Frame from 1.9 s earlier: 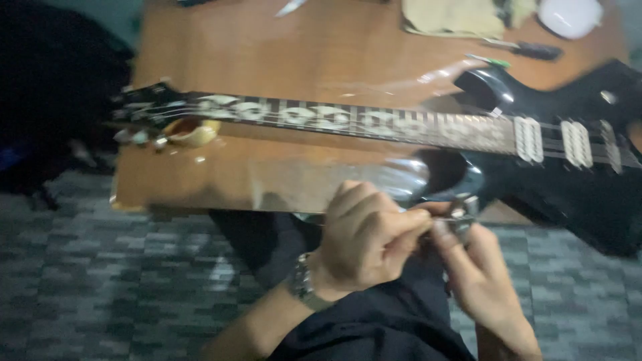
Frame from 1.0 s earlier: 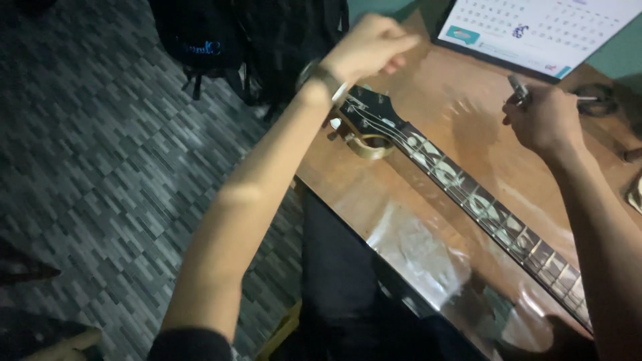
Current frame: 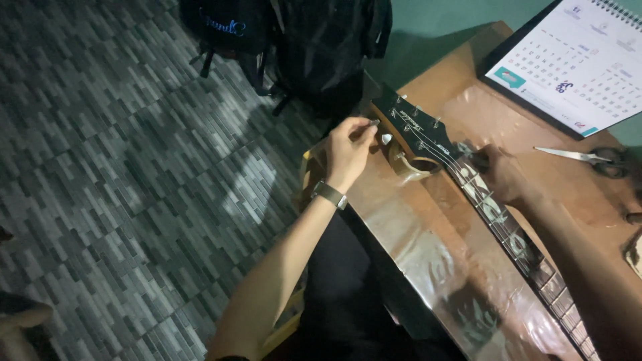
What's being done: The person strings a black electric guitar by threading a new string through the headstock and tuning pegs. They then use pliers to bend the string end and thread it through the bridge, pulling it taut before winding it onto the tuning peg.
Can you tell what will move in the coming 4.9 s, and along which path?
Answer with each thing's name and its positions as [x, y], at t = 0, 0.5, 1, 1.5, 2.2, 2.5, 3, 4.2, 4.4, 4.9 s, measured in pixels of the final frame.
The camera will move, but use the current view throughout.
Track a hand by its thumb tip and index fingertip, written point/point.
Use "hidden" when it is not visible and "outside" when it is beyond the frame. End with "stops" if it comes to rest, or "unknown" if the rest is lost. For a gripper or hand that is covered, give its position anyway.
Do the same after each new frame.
thin guitar string: [436, 146] [436, 146] [408, 120] [403, 117] [403, 118] [404, 117] [404, 117] [404, 112] [417, 103] [418, 117]
left hand: [373, 129]/[372, 124] [372, 130]/[372, 125] [372, 128]/[368, 124] [372, 119]/[371, 126] [374, 121]/[374, 127] [377, 114]/[360, 136] [383, 120]/[373, 125] [379, 126]/[374, 123] [380, 125]/[373, 132] [380, 126]/[378, 128]
right hand: [471, 165]/[478, 156] [474, 152]/[485, 153] [399, 112]/[398, 109] [399, 113]/[397, 109] [402, 113]/[399, 112] [402, 112]/[399, 112] [406, 112]/[400, 115] [398, 113]/[400, 109] [420, 106]/[416, 104] [420, 116]/[418, 116]

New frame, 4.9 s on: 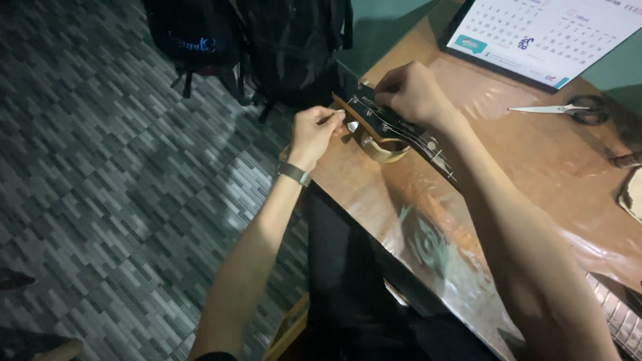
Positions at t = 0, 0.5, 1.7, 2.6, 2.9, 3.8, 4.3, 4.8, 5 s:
thin guitar string: [379, 99] [394, 93] [374, 104] [382, 94] [462, 129] [467, 129] [440, 165] hidden hidden
left hand: [344, 114]/[343, 117] [338, 118]/[336, 120] [345, 114]/[343, 112] [371, 91]/[372, 86] [389, 69]/[382, 65] [381, 71]/[384, 66] [379, 86]/[381, 79] [336, 119]/[338, 113] [343, 134]/[341, 129]
right hand: [378, 98]/[377, 98] [393, 94]/[391, 92] [381, 113]/[385, 101] [390, 97]/[392, 100] [524, 172]/[518, 170] [532, 201]/[534, 183] [622, 286]/[627, 278] [527, 243]/[532, 234] [486, 198]/[482, 194]

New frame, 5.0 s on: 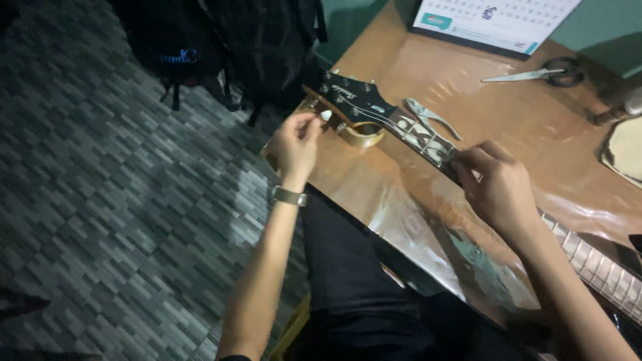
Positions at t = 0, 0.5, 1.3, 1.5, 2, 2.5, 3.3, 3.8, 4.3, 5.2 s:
thick guitar string: [416, 147] [416, 147] [416, 147] [416, 147] [416, 147] [416, 147] [416, 147] [385, 121] [371, 118] [368, 115]
left hand: [316, 121]/[314, 116] [333, 117]/[324, 112] [330, 117]/[324, 114] [335, 121]/[323, 116] [335, 115]/[324, 118] [330, 109]/[327, 122] [329, 105]/[329, 112] [335, 117]/[346, 134] [334, 121]/[339, 133] [339, 123]/[341, 134]
right hand: [458, 166]/[454, 162] [397, 124]/[399, 118] [399, 124]/[399, 116] [398, 125]/[397, 119] [398, 124]/[400, 117] [405, 124]/[405, 113] [421, 76]/[422, 74] [380, 125]/[380, 118] [371, 118]/[368, 111] [366, 116]/[362, 109]

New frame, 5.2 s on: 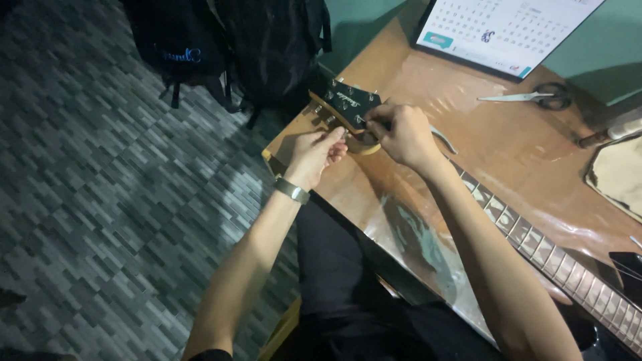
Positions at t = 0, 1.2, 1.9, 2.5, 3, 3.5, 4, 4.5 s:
thick guitar string: [371, 123] [369, 123] [369, 124] [371, 123] [368, 124] [369, 123] [369, 122] [387, 118]
left hand: [342, 129]/[343, 140] [350, 136]/[341, 134] [357, 145]/[341, 133] [344, 133]/[346, 140] [341, 137]/[344, 125] [352, 141]/[340, 128] [345, 136]/[340, 137] [384, 121]/[382, 101]
right hand: [370, 124]/[366, 117] [369, 125]/[365, 116] [369, 127]/[365, 119] [370, 121]/[370, 117] [370, 124]/[370, 120] [369, 125]/[370, 121] [372, 122]/[369, 119] [392, 126]/[388, 115]

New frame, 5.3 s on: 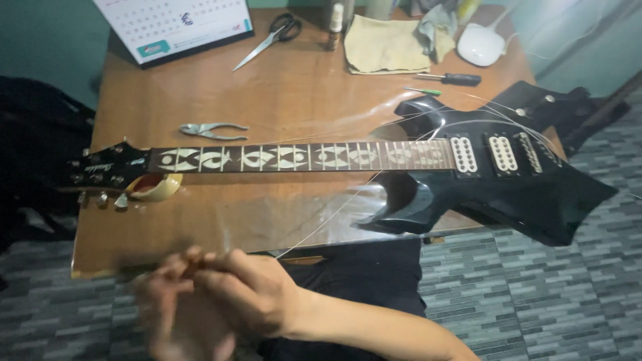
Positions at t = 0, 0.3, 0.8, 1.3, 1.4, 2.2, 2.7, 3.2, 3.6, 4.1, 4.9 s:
metal pliers: [211, 130] [211, 130] [211, 130] [193, 123] [189, 116] [169, 112] [204, 99] [350, 315] [353, 330] [368, 285] [371, 311]
thick guitar string: [336, 213] [428, 270] [275, 266] [251, 291] [256, 288] [253, 298] [218, 302] [418, 304] [432, 284] [452, 263] [450, 286]
left hand: [177, 274]/[181, 271] [108, 332]/[121, 350] [112, 292]/[128, 279] [146, 280]/[171, 266] [151, 277]/[176, 264] [168, 266]/[194, 256] [161, 273]/[193, 267] outside [327, 356]/outside [327, 312]/[338, 299] [335, 323]/[327, 325]
right hand: [212, 294]/[199, 276] [310, 264]/[294, 254] [197, 122]/[211, 117] [179, 122]/[195, 125] [177, 107]/[184, 117] [155, 108]/[176, 111] [188, 87]/[185, 91] [331, 338]/[342, 341] [337, 349]/[337, 342] [367, 304]/[350, 281] [354, 323]/[364, 324]

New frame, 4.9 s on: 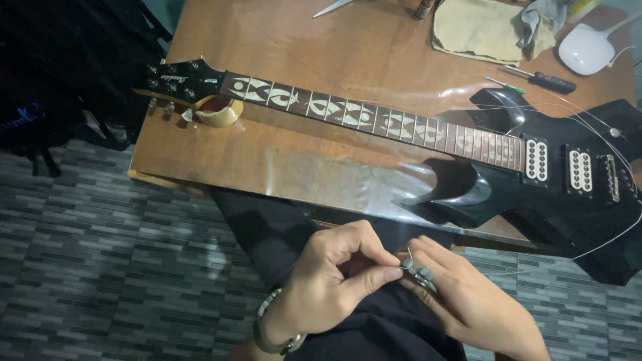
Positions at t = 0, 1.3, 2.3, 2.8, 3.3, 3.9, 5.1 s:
metal pliers: [421, 276] [430, 274] [438, 283] [437, 274] [433, 267] [429, 277] [434, 288]
thick guitar string: [532, 268] [539, 319] [590, 255] [562, 278] [430, 274] [410, 330] [406, 327]
left hand: [400, 269]/[391, 269] [409, 276]/[403, 279] [417, 282]/[413, 282] [420, 276]/[409, 277] [412, 276]/[394, 281] [407, 282]/[394, 282] [410, 293]/[392, 291]
right hand: [403, 281]/[410, 286] [406, 271]/[397, 256] [410, 287]/[387, 254] [423, 267]/[418, 247] [417, 263]/[404, 220] [410, 263]/[408, 260] [413, 275]/[406, 271]

